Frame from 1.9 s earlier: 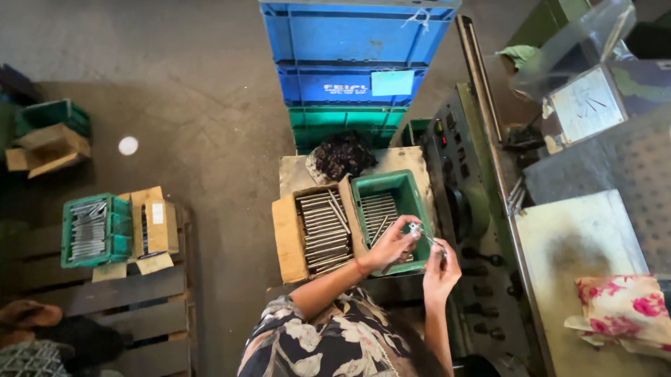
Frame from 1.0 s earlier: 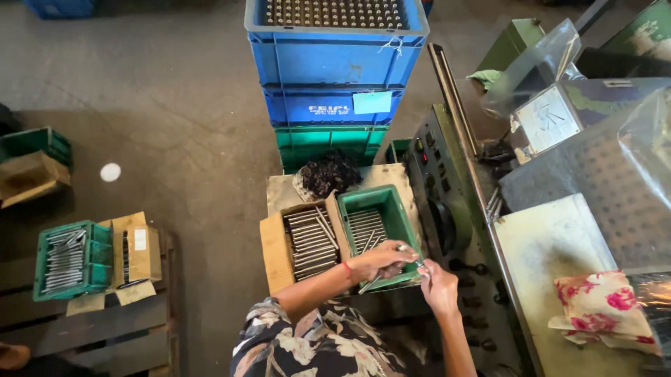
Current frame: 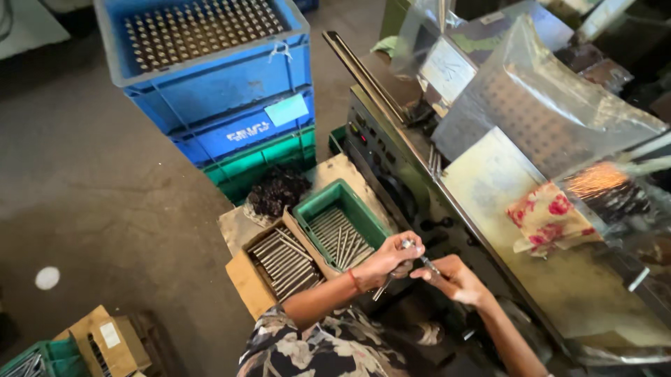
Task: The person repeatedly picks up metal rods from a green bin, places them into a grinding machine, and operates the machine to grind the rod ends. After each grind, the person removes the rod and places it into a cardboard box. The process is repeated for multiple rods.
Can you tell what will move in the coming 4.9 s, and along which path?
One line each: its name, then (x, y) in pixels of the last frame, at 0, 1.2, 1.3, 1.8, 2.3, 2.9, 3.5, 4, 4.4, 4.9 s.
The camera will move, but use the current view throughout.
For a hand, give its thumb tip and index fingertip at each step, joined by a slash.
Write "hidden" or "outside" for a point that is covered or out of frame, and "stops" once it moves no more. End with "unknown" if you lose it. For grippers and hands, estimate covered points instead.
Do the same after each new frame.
steel rod: (386, 283) (320, 274) (319, 268) (380, 255) (512, 239) (558, 198) (551, 201) (550, 204) (560, 193) (583, 182)
steel rod: hidden hidden hidden hidden hidden hidden hidden hidden (566, 178) (587, 186)
small metal ring clamp: (408, 246) (321, 244) (310, 244) (384, 226) (534, 220) hidden hidden hidden hidden (576, 160)
small metal ring clamp: hidden hidden hidden hidden hidden hidden hidden hidden (549, 161) (583, 163)
metal clamp key: (431, 267) (430, 315) (429, 324) (477, 305) outside hidden hidden hidden hidden hidden
left hand: (420, 250)/(416, 250) (322, 234)/(317, 246) (313, 234)/(307, 245) (382, 220)/(377, 227) (536, 236)/(539, 225) (585, 169)/(578, 166) (573, 164)/(565, 164) (569, 173)/(560, 167) (573, 168)/(565, 161) (595, 166)/(586, 163)
right hand: (422, 274)/(415, 276) (423, 303)/(426, 317) (423, 310)/(426, 325) (472, 291)/(474, 306) outside outside outside outside outside outside

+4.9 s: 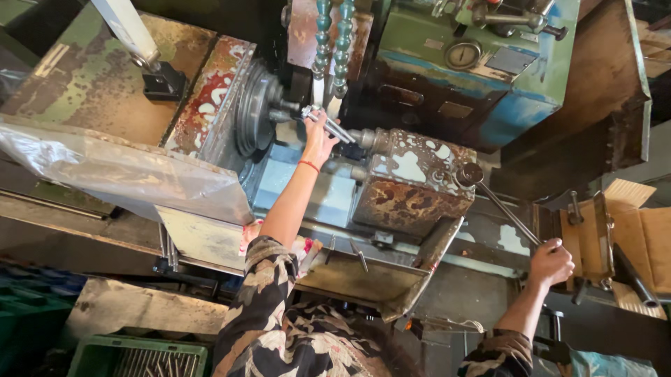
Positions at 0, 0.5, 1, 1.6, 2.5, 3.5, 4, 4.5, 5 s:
steel rod: (334, 126) (329, 136) (312, 134) (310, 136) (220, 287) (178, 348) (210, 312) hidden hidden
small metal ring clamp: (308, 113) (303, 126) (298, 123) (298, 120) hidden hidden hidden hidden hidden
small metal ring clamp: (317, 110) (310, 124) (289, 129) (286, 125) (220, 285) (177, 347) (195, 311) (259, 313) (290, 321)
metal clamp key: hidden hidden hidden hidden hidden (201, 326) (215, 316) (282, 309) (312, 318)
left hand: (325, 108)/(320, 106) (325, 117)/(311, 115) (314, 117)/(300, 114) (305, 101)/(298, 102) (234, 282)/(216, 287) (177, 324)/(182, 348) (210, 313)/(211, 308) (211, 348)/(207, 344) outside
right hand: (561, 233)/(553, 244) (564, 235)/(554, 246) (561, 237)/(553, 247) (531, 299)/(519, 302) (363, 286)/(355, 275) (196, 321)/(196, 329) (202, 309)/(202, 306) (282, 309)/(283, 303) (314, 320)/(313, 315)

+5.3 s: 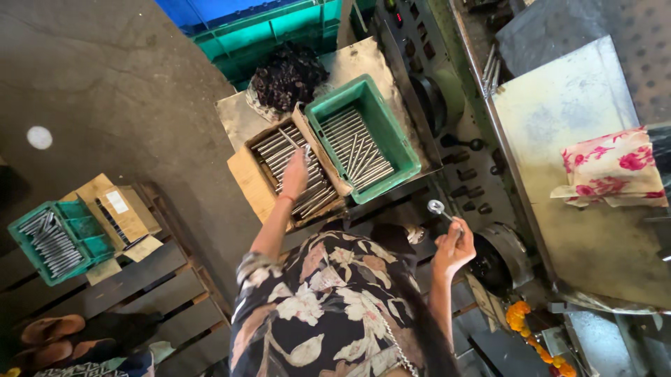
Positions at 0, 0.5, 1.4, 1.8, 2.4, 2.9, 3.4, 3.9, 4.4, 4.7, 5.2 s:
steel rod: (306, 157) (397, 202) (398, 186) (424, 196) (439, 203) (419, 214) (413, 203) (385, 194) (355, 164) (433, 177) (604, 164)
small metal ring clamp: (436, 207) (423, 173) (431, 167) (433, 190) (446, 199) (456, 196) (452, 187) (413, 172) (351, 141) (449, 153) (636, 138)
metal clamp key: (454, 222) (440, 188) (444, 192) (446, 216) (453, 230) (463, 232) (453, 219) (448, 221) (457, 236) (508, 240) hidden
left hand: (307, 155)/(307, 147) (419, 181)/(428, 164) (442, 180)/(437, 177) (448, 205)/(442, 198) (459, 216)/(451, 211) (464, 204)/(460, 203) (462, 201)/(454, 199) (413, 164)/(412, 167) (356, 130)/(352, 138) (457, 144)/(447, 150) (651, 136)/(638, 139)
right hand: (455, 222)/(454, 218) (443, 192)/(442, 185) (445, 198)/(447, 198) (441, 216)/(452, 214) (448, 231)/(454, 227) (453, 233)/(444, 238) (448, 219)/(433, 234) (439, 217)/(444, 237) (453, 227)/(454, 243) (507, 227)/(505, 243) outside

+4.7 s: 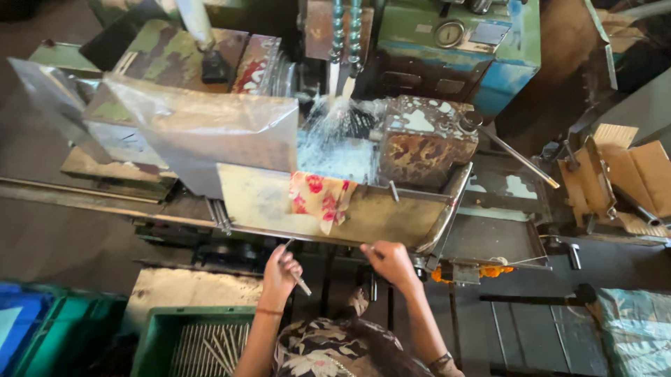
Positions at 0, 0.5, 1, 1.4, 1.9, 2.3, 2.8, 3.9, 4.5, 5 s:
steel rod: hidden hidden hidden hidden hidden (327, 119) (334, 126) (324, 125) (323, 126) (336, 156)
steel rod: (297, 278) (352, 158) (336, 140) (336, 147) (337, 147) (336, 139) (335, 130) (330, 118) (332, 116) (336, 103)
small metal ring clamp: hidden hidden hidden hidden hidden (308, 115) (326, 107) (300, 123) (302, 120) (327, 134)
small metal ring clamp: (284, 253) (343, 134) hidden hidden hidden hidden (320, 107) (311, 115) (311, 114) (315, 102)
long metal tailstock lever: (519, 157) (519, 157) (519, 157) (509, 170) (508, 169) (507, 168) (509, 161) (509, 152) stops
left hand: (281, 243)/(281, 253) (344, 128)/(343, 134) (325, 109)/(315, 115) (329, 112)/(326, 115) (327, 111)/(324, 110) (328, 113)/(322, 108) (339, 106)/(326, 103) (326, 109)/(309, 110) (325, 107)/(309, 111) (345, 134)/(344, 147)
right hand: (364, 249)/(377, 256) (629, 276)/(616, 269) (527, 272)/(518, 270) (538, 174)/(545, 185) (544, 178)/(544, 195) (545, 183)/(543, 198) (552, 176)/(549, 192) (556, 174)/(555, 189) (566, 192)/(556, 203) (470, 293)/(466, 298)

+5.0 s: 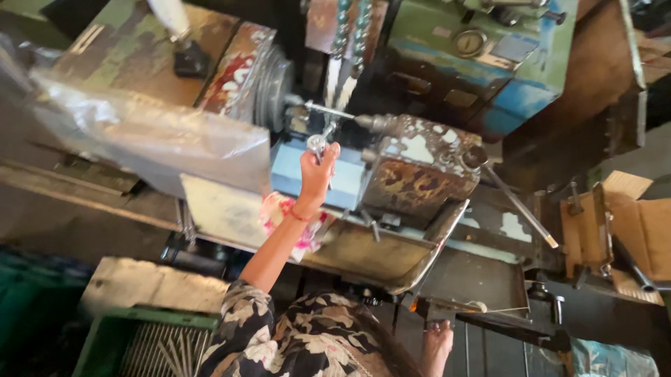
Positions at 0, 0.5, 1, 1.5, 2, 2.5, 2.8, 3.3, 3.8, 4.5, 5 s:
steel rod: (324, 168) (261, 238) (203, 302) (209, 318) (217, 310) (221, 293) (229, 308) (189, 298) (216, 295) (208, 332) (186, 326)
small metal ring clamp: (317, 143) (218, 255) (181, 292) (189, 319) (195, 323) (191, 310) (210, 318) (156, 313) (216, 287) (208, 331) (186, 325)
metal clamp key: hidden hidden hidden hidden hidden hidden hidden hidden hidden (241, 302) (221, 313)
flat metal snap gauge: (374, 230) (401, 226) (363, 243) (205, 336) (207, 350) (214, 366) (222, 335) (313, 284) (364, 214) (369, 221) (369, 221)
left hand: (337, 146)/(334, 160) (231, 247)/(229, 260) (179, 285)/(183, 288) (184, 303)/(190, 304) (178, 305)/(177, 293) (180, 296)/(179, 306) (196, 295)/(196, 310) (144, 298)/(152, 302) (227, 285)/(218, 285) (221, 308)/(213, 320) (195, 301)/(192, 324)
right hand: (445, 321)/(439, 327) (398, 202)/(411, 202) (376, 206)/(375, 207) (228, 298)/(242, 287) (238, 308)/(247, 300) (250, 313)/(255, 310) (245, 296)/(257, 297) (336, 250)/(332, 248) (375, 194)/(374, 191) (243, 294)/(243, 307) (213, 315)/(213, 307)

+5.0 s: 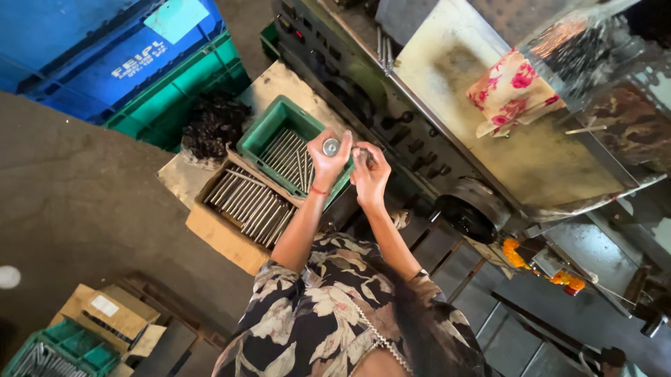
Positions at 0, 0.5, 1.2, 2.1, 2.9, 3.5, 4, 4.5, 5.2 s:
steel rod: (330, 148) (353, 154) hidden hidden hidden hidden hidden hidden hidden
steel rod: hidden hidden (245, 177) (344, 181) (376, 164) (397, 173) (397, 181) (423, 171) (528, 76)
small metal ring clamp: (331, 147) (360, 127) (408, 211) (370, 171) (384, 161) (402, 167) (431, 160) (462, 147) (537, 48)
metal clamp key: (362, 153) (382, 139) (428, 220) (390, 181) (401, 173) (423, 189) (441, 187) (468, 178) hidden
left hand: (347, 131)/(335, 149) (364, 154)/(360, 154) (260, 173)/(258, 171) (352, 180)/(353, 159) (397, 171)/(393, 159) (421, 175)/(413, 172) (438, 167)/(435, 167) (473, 155)/(464, 155) (563, 37)/(550, 40)
right hand: (357, 150)/(357, 145) (382, 137)/(383, 132) (426, 221)/(426, 218) (390, 183)/(389, 177) (413, 174)/(400, 182) (420, 187)/(425, 182) (433, 192)/(424, 199) (465, 176)/(453, 193) outside

